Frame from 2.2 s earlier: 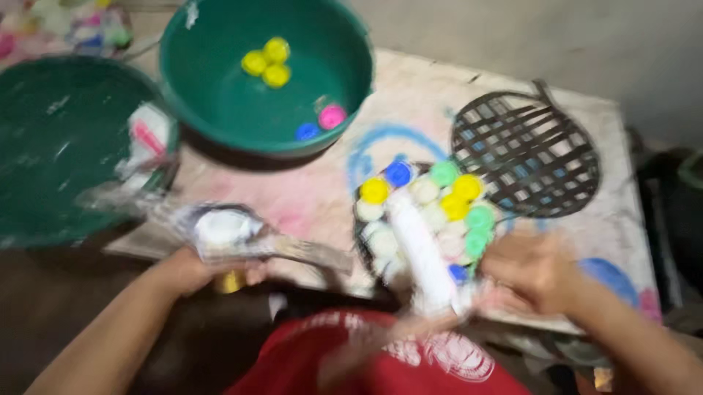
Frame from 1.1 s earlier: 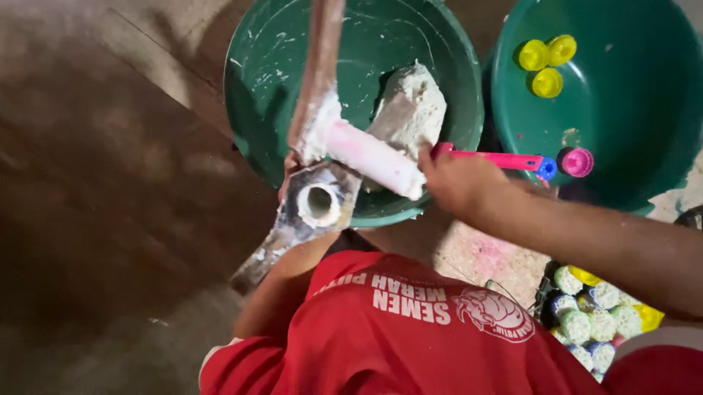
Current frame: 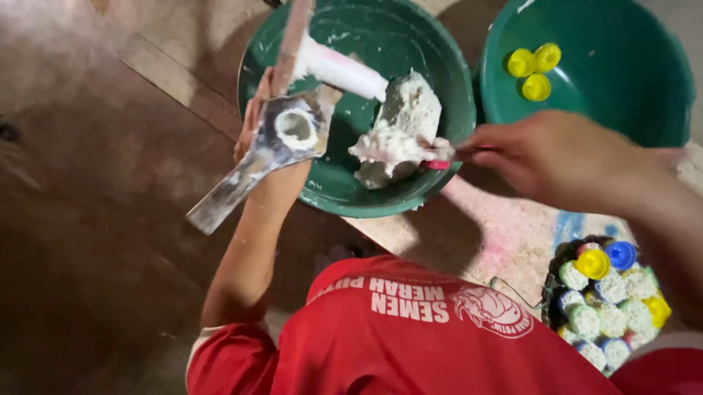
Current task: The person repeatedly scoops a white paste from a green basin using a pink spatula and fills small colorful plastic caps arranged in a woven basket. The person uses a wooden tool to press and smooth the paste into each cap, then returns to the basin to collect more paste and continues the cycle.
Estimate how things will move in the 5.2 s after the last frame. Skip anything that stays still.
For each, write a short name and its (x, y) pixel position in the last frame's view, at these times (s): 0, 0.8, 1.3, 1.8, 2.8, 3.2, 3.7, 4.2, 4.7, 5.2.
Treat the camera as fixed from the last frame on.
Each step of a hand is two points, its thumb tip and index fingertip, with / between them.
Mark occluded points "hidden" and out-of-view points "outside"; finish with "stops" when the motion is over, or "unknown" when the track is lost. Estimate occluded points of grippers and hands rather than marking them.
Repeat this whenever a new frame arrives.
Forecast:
wooden press half with brass barrel: (293, 128) (344, 152) (333, 145) (322, 135) (361, 169) (353, 126) (348, 103) (285, 78) (520, 255) (659, 379)
wooden press half with white plunger: (308, 57) (391, 96) (367, 86) (356, 68) (412, 113) (395, 48) (369, 31) (309, 0) outside outside
long wooden spatula: (494, 151) (568, 179) (573, 185) (565, 189) (501, 189) (421, 169) (411, 161) (446, 168) (466, 157) (466, 157)
left hand: (342, 127)/(313, 84) (382, 163)/(375, 115) (377, 141)/(361, 102) (365, 137)/(349, 77) (382, 170)/(387, 113) (382, 122)/(364, 73) (368, 103)/(349, 61) (331, 95)/(326, 76) (523, 296)/(547, 267) outside
right hand: (473, 164)/(455, 152) (515, 197)/(499, 174) (498, 192)/(489, 170) (519, 197)/(504, 176) (460, 204)/(450, 179) (435, 189)/(424, 147) (422, 172)/(418, 148) (456, 182)/(447, 164) outside outside

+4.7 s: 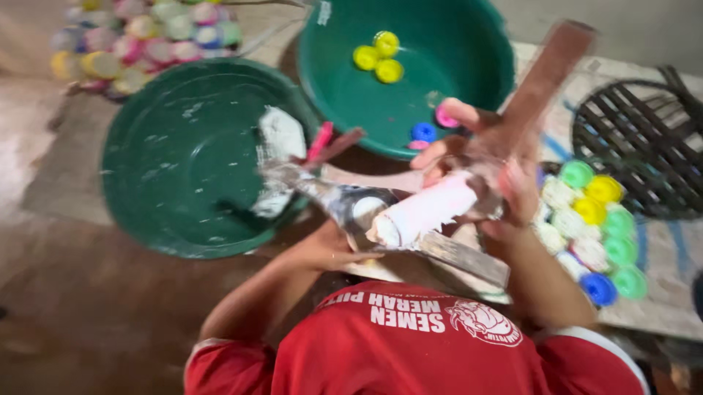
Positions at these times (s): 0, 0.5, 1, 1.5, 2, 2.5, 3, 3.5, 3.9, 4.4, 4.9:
wooden press half with brass barrel: (368, 214) (552, 250) (673, 279) (643, 309) (622, 292) (620, 286) (633, 284) (630, 280) (648, 291) (651, 305) (652, 293)
wooden press half with white plunger: (483, 181) (667, 276) outside (700, 319) (669, 304) (668, 300) (676, 298) (678, 301) (696, 321) (697, 318) (688, 310)
left hand: (386, 248)/(396, 212) (591, 292)/(593, 257) (640, 218)/outside (622, 223)/(646, 224) (606, 215)/(619, 219) (610, 212)/(623, 218) (621, 205)/(633, 214) (629, 207)/(646, 224) (585, 286)/(609, 273) (640, 204)/(679, 227) (644, 209)/(645, 230)
right hand: (506, 171)/(453, 106) (651, 292)/(698, 254) outside/(683, 340) outside/(669, 359) (696, 340)/(688, 394) (692, 334)/(684, 385) (699, 330)/(685, 377) outside/(676, 362) outside/(680, 369) outside/(662, 367) outside/(686, 358)

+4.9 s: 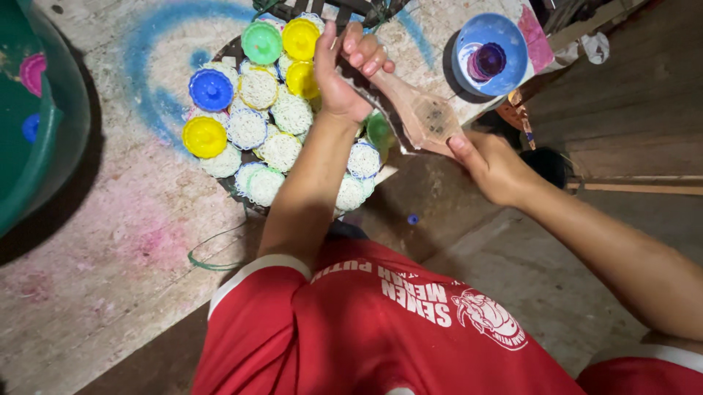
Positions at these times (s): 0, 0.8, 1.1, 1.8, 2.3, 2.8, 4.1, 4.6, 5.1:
wooden press half with brass barrel: (395, 123) (395, 119) (405, 112) (415, 110) (454, 73) outside outside outside outside
wooden press half with white plunger: (428, 118) (422, 108) (432, 103) (442, 102) (486, 74) outside outside outside outside
left hand: (326, 20)/(345, 50) (328, 3)/(343, 34) (336, 6)/(350, 35) (378, 87)/(384, 79) (343, 162)/(364, 141) outside outside outside outside
right hand: (453, 138)/(451, 149) (447, 128)/(448, 143) (456, 123)/(461, 140) (470, 124)/(475, 136) (508, 120)/(482, 134) outside outside outside outside

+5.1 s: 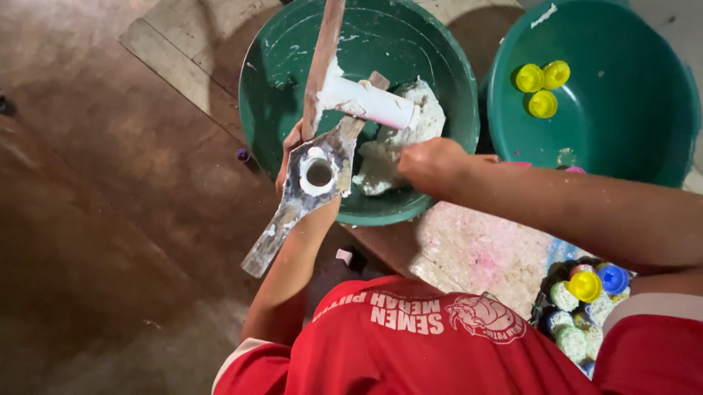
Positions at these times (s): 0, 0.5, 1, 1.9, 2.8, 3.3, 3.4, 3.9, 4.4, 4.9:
wooden press half with brass barrel: (317, 172) (315, 138) (386, 169) (351, 163) (346, 128) (287, 79) (328, 103) (516, 291) outside outside
wooden press half with white plunger: (333, 91) (334, 65) (444, 117) (415, 94) (380, 30) outside (375, 20) (693, 394) outside outside
long wooden spatula: (434, 162) (464, 156) (486, 165) (572, 145) (440, 169) (438, 178) (446, 184) (466, 160) stops
left hand: (340, 149)/(323, 129) (346, 129)/(322, 99) (414, 183)/(415, 146) (381, 157)/(381, 124) (375, 118)/(362, 89) (329, 101)/(323, 82) (356, 132)/(359, 116) (539, 340)/(566, 320) outside (522, 323)/(525, 308)
right hand: (426, 174)/(426, 174) (478, 173)/(459, 165) (454, 198)/(446, 179) (541, 186)/(538, 175) (443, 184)/(433, 157) (449, 197)/(443, 164) (465, 193)/(468, 148) outside outside outside

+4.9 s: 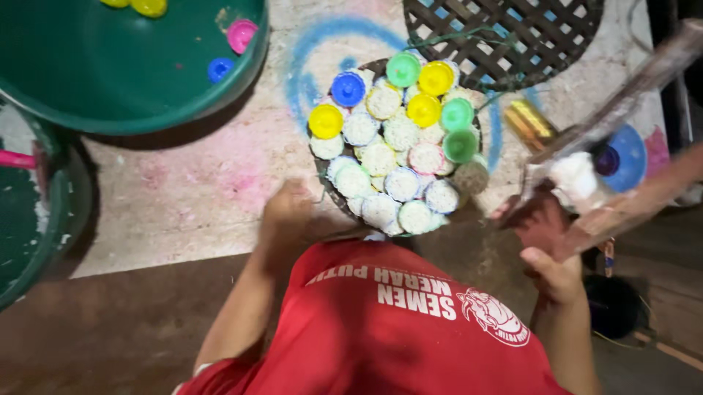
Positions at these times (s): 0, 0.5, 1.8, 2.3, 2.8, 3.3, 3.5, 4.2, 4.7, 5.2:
wooden press half with brass barrel: (560, 154) (542, 58) (543, 26) (543, 26) (543, 26) (543, 26) (524, 26) (529, 30) (497, 54) (484, 62)
wooden press half with white plunger: (610, 214) (507, 70) (508, 49) (508, 49) (508, 49) (508, 49) (483, 44) (546, 57) (524, 86) (520, 91)
woven basket of colorful caps: (395, 148) (411, 148) (400, 145) (383, 130) (364, 137) (338, 142) (325, 135) stops
left hand: (311, 194)/(304, 178) (325, 211)/(320, 208) (280, 96)/(292, 93) outside outside (296, 222)/(299, 208) (262, 233)/(260, 215) (279, 225)/(278, 210) (261, 264)/(255, 259) (297, 189)/(294, 178)
right hand: (519, 251)/(520, 195) (512, 110)/(569, 79) (569, 70)/(550, 68) (488, 207)/(470, 202) (343, 249)/(318, 241) (486, 99)/(543, 25) (484, 94)/(540, 28) (513, 100)/(526, 63) (482, 144)/(500, 88) (469, 158)/(488, 97)

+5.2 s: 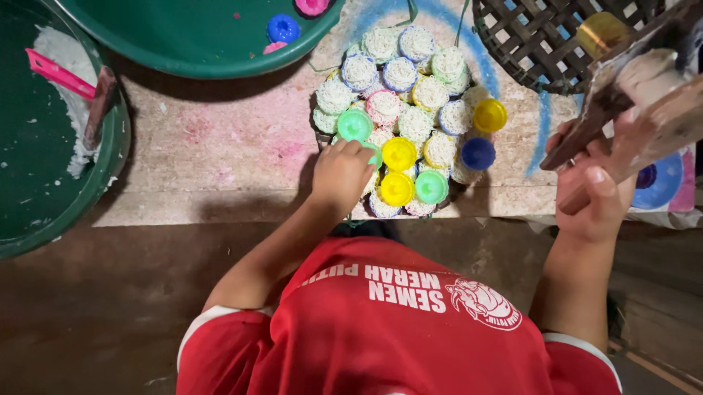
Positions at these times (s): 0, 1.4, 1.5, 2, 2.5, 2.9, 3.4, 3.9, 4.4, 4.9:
wooden press half with brass barrel: (610, 82) (438, 154) (430, 149) (407, 132) (408, 138) (407, 134) (408, 120) (452, 99) (433, 170) (416, 163)
wooden press half with white plunger: (665, 121) (481, 128) (468, 119) (436, 119) (436, 120) (434, 115) (438, 107) (491, 90) (463, 148) (438, 146)
left hand: (370, 170)/(369, 158) (380, 80)/(395, 55) (368, 67)/(381, 49) (347, 58)/(360, 56) (349, 57)/(361, 57) (346, 49)/(361, 49) (355, 36)/(375, 34) (391, 143)/(400, 108) (362, 73)/(391, 94) (345, 76)/(369, 99)
right hand: (595, 177)/(621, 119) (516, 149)/(480, 178) (506, 137)/(477, 173) (463, 136)/(463, 175) (462, 133)/(463, 171) (458, 129)/(460, 170) (468, 125)/(468, 165) (513, 122)/(491, 162) (488, 156)/(473, 196) (466, 152)/(472, 191)

